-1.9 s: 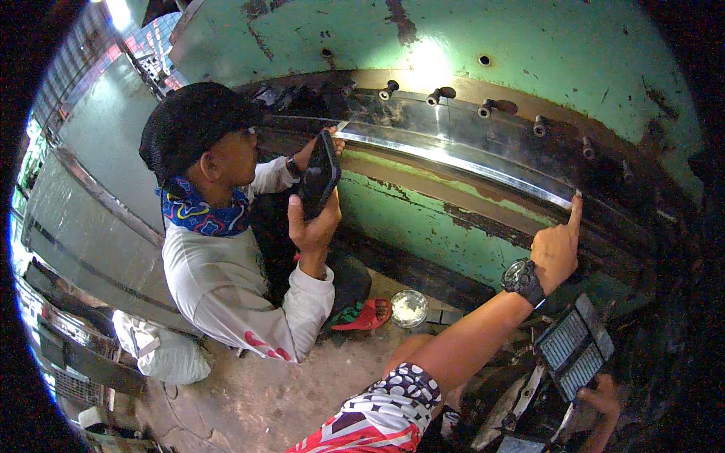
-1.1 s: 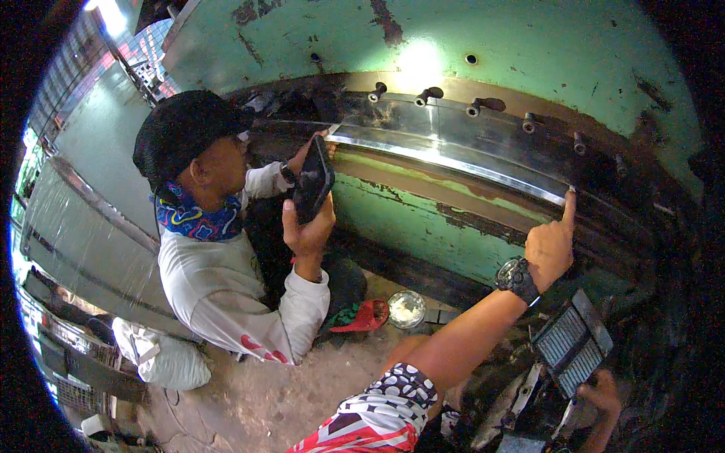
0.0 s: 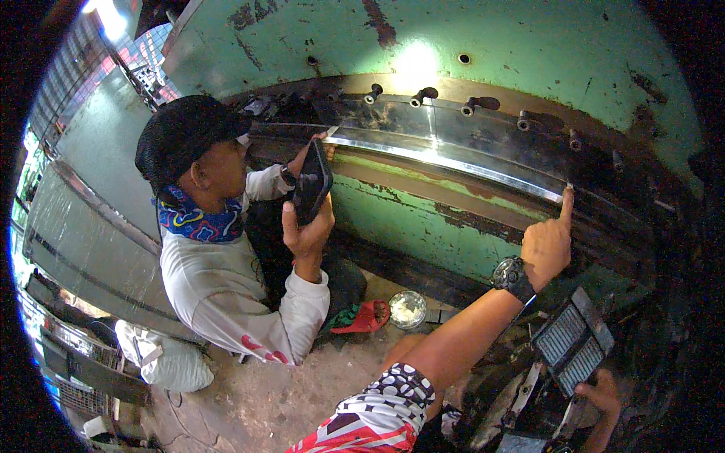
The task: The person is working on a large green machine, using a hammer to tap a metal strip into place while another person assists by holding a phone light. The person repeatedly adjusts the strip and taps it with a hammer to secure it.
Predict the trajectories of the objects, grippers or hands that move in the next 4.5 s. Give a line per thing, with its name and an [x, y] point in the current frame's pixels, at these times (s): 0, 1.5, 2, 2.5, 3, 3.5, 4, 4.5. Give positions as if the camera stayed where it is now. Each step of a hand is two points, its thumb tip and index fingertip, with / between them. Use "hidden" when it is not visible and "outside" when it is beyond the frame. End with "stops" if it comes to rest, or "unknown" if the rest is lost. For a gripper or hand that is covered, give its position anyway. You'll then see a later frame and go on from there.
left hand: [556, 242]/[559, 186] [556, 240]/[557, 185] [550, 240]/[546, 180] [546, 290]/[542, 258] [529, 295]/[525, 271] stops
right hand: [576, 392]/[590, 376] [568, 394]/[585, 367] [572, 384]/[581, 362] [563, 377]/[574, 356] [559, 370]/[577, 341] stops

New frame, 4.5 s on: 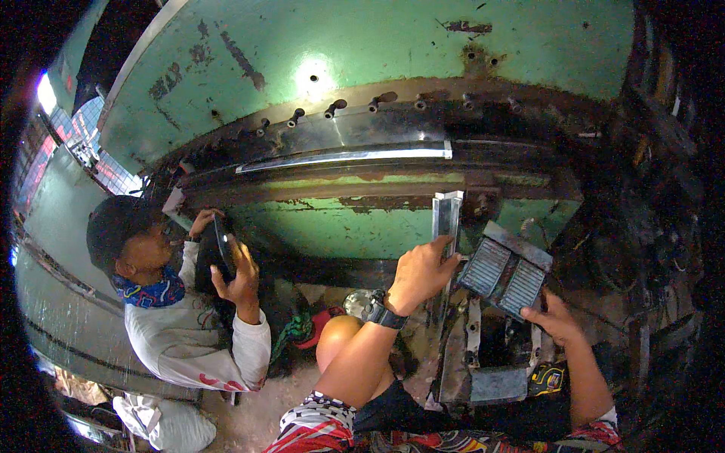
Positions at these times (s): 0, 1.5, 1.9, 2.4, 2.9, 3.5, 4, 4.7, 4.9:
long shiny bent metal strip: [341, 155] [341, 155] [341, 155] [341, 155] [341, 155] [360, 153] [351, 161] [312, 165] [307, 164]
left hand: [457, 258]/[448, 238] [437, 244]/[424, 224] [436, 241]/[425, 224] [435, 241]/[423, 222] [398, 181]/[397, 179] [391, 147]/[388, 161] [373, 154]/[370, 165] [328, 157]/[325, 167] [320, 158]/[317, 168]
right hand: [521, 314]/[534, 290] [523, 312]/[533, 285] [523, 314]/[536, 285] [520, 314]/[531, 286] [492, 309]/[495, 276] [516, 341]/[512, 310] [490, 320]/[487, 290] [490, 312]/[490, 284] [487, 313]/[488, 285]

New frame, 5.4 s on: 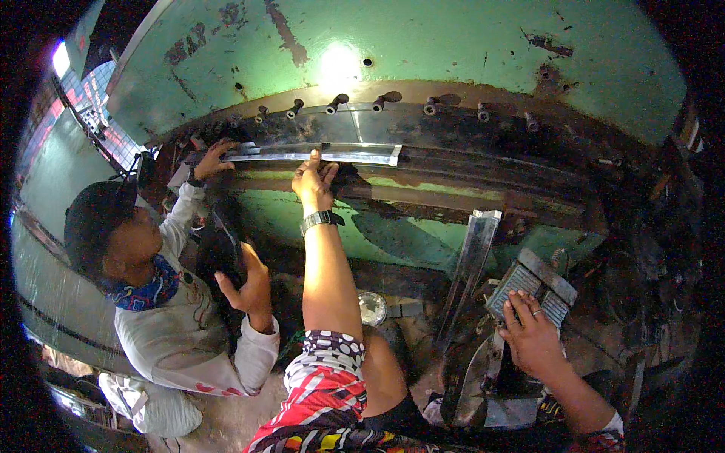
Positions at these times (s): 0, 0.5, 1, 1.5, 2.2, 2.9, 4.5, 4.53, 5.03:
long shiny bent metal strip: [307, 155] [293, 156] [295, 153] [287, 155] [290, 154] [286, 155] stops
left hand: [312, 151]/[312, 161] [370, 159]/[367, 164] [352, 153]/[352, 159] [341, 156]/[341, 161] [345, 156]/[347, 162] stops
right hand: [505, 333]/[510, 305] [537, 328]/[549, 294] [582, 339]/[585, 329] [564, 343]/[569, 336] [561, 356]/[570, 332] [561, 355]/[571, 335] [561, 355]/[568, 335] stops

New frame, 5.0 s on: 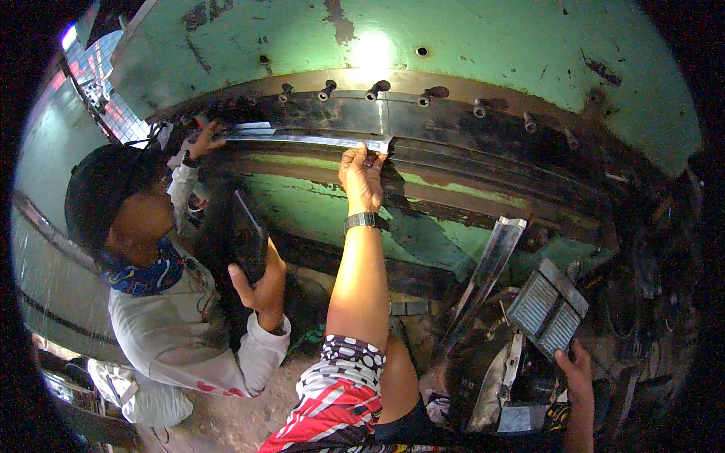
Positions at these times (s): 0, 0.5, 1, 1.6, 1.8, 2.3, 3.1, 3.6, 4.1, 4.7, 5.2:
long shiny bent metal strip: [302, 138] [295, 136] [295, 136] [295, 136] [295, 136] [295, 136] [281, 124] [308, 116] [357, 119] [377, 118] [382, 116]
left hand: [359, 144]/[360, 148] [395, 165]/[389, 165] [489, 217]/[482, 209] [495, 224]/[491, 217] [498, 222]/[494, 215] [490, 221]/[485, 216] [345, 129]/[348, 130] [385, 129]/[383, 136] [448, 140]/[441, 142] [467, 144]/[460, 144] [490, 145]/[482, 144]
right hand: [557, 355]/[562, 335] [559, 339]/[564, 318] [564, 334]/[574, 323] [558, 338]/[569, 324] [559, 337]/[569, 326] [560, 338]/[570, 326] [513, 334]/[523, 300] [519, 334]/[529, 302] [491, 322]/[501, 289] [508, 326]/[521, 290] [556, 339]/[560, 332]

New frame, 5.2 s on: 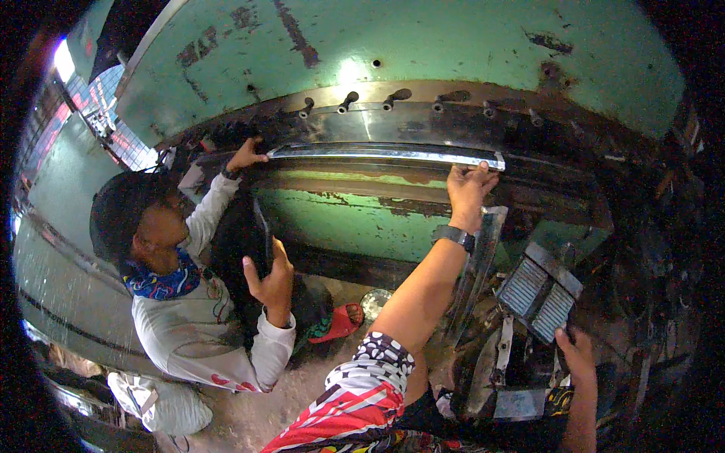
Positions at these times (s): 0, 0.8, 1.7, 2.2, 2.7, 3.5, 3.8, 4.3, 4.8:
left hand: [484, 162]/[477, 161] [458, 160]/[452, 161] [461, 160]/[454, 159] [465, 161]/[458, 159] [462, 161]/[454, 161] [505, 215]/[503, 214] [504, 254]/[499, 245] [501, 252]/[495, 238] [497, 251]/[490, 237]
right hand: [558, 333]/[564, 326] [535, 338]/[546, 327] [532, 338]/[544, 327] [533, 338]/[545, 327] [535, 335]/[548, 324] [549, 331]/[567, 322] [541, 333]/[561, 325] stops

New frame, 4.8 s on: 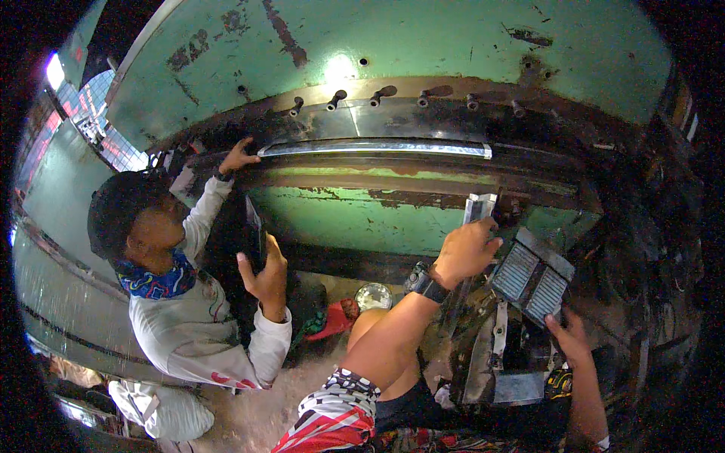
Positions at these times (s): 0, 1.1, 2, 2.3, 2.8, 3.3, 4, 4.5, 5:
left hand: [497, 243]/[490, 230] [428, 215]/[422, 207] [446, 217]/[439, 209] [429, 204]/[421, 198] [392, 208]/[388, 203] [404, 266]/[403, 254] [403, 222]/[398, 211] [457, 256]/[456, 246] [443, 243]/[437, 236]
right hand: [546, 319]/[562, 309] [551, 320]/[567, 312] [558, 317]/[564, 305] [554, 315]/[572, 293] [535, 331]/[544, 303] [440, 395]/[440, 365] [387, 285]/[392, 282] [420, 232]/[435, 225] [412, 247]/[413, 229]

